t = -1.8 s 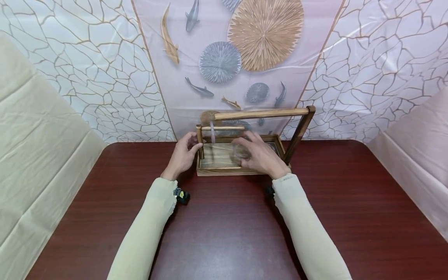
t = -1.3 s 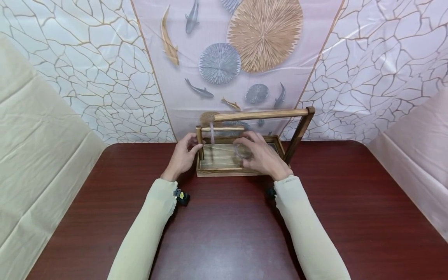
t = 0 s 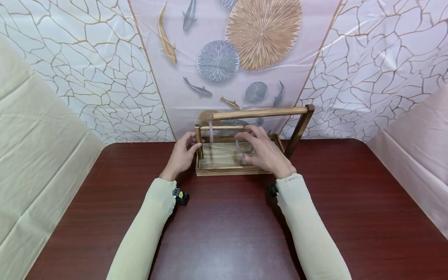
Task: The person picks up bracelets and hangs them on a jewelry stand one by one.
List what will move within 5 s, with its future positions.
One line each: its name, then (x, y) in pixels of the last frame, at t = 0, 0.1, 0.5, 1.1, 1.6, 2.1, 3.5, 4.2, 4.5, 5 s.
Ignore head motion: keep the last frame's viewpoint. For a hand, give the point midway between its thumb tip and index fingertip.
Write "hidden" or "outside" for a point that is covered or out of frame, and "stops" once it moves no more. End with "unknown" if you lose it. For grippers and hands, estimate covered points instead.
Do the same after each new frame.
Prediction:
pale translucent bangle: (244, 145) (244, 145) (246, 144) (249, 142) (249, 140) (245, 138) (235, 135) (229, 135) (227, 135) (225, 134)
right hand: (245, 146) (245, 146) (247, 145) (249, 144) (249, 141) (246, 140) (237, 137) (232, 137) stops

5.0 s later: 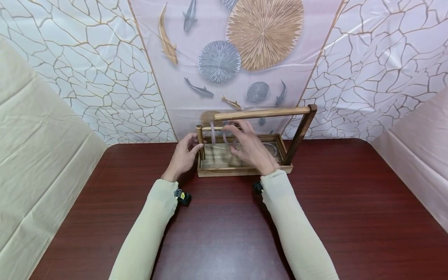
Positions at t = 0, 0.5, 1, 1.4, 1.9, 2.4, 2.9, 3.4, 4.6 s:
right hand: (230, 137) (229, 138) (231, 137) (234, 137) (244, 137) (255, 137) (268, 139) (280, 135) (302, 146)

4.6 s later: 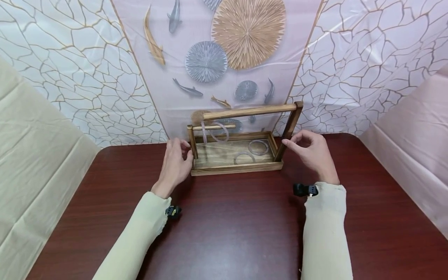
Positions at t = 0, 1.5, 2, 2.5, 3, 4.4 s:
left hand: (195, 148) (238, 157) (249, 156) (255, 157) (252, 156) (256, 160)

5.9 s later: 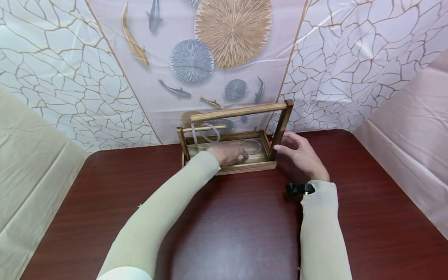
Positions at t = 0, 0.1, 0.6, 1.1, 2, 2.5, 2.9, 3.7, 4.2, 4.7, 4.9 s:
pale translucent bangle: (238, 158) (238, 158) (237, 156) (243, 154) (246, 151) (243, 152) (241, 152) (241, 152) (239, 152) (233, 150) (231, 149)
left hand: (242, 158) (242, 159) (242, 162) (254, 157) (254, 152) (252, 154) (251, 153) (250, 153) (248, 152) (243, 151) (241, 149)

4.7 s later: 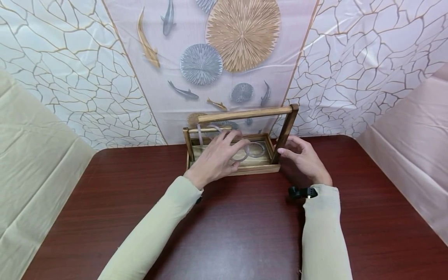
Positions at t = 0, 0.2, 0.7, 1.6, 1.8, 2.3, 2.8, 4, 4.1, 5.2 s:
pale translucent bangle: (239, 152) (236, 151) (234, 150) (224, 150) (223, 150) (218, 149) (213, 147) (204, 138) (204, 138) (208, 129)
left hand: (248, 152) (246, 151) (243, 150) (232, 150) (232, 149) (225, 149) (222, 147) (212, 137) (212, 136) (217, 129)

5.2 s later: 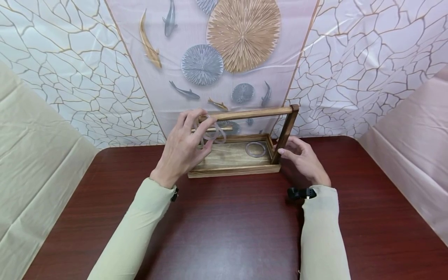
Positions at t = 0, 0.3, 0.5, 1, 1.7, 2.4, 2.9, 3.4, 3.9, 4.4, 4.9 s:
pale translucent bangle: (209, 129) (210, 128) (212, 128) (217, 129) (223, 128) (226, 128) (230, 128) (233, 127) (239, 126) (242, 125) (245, 126)
left hand: (217, 129) (219, 128) (221, 128) (226, 127) (231, 127) (235, 127) (238, 127) (241, 127) (247, 126) (250, 126) (254, 126)

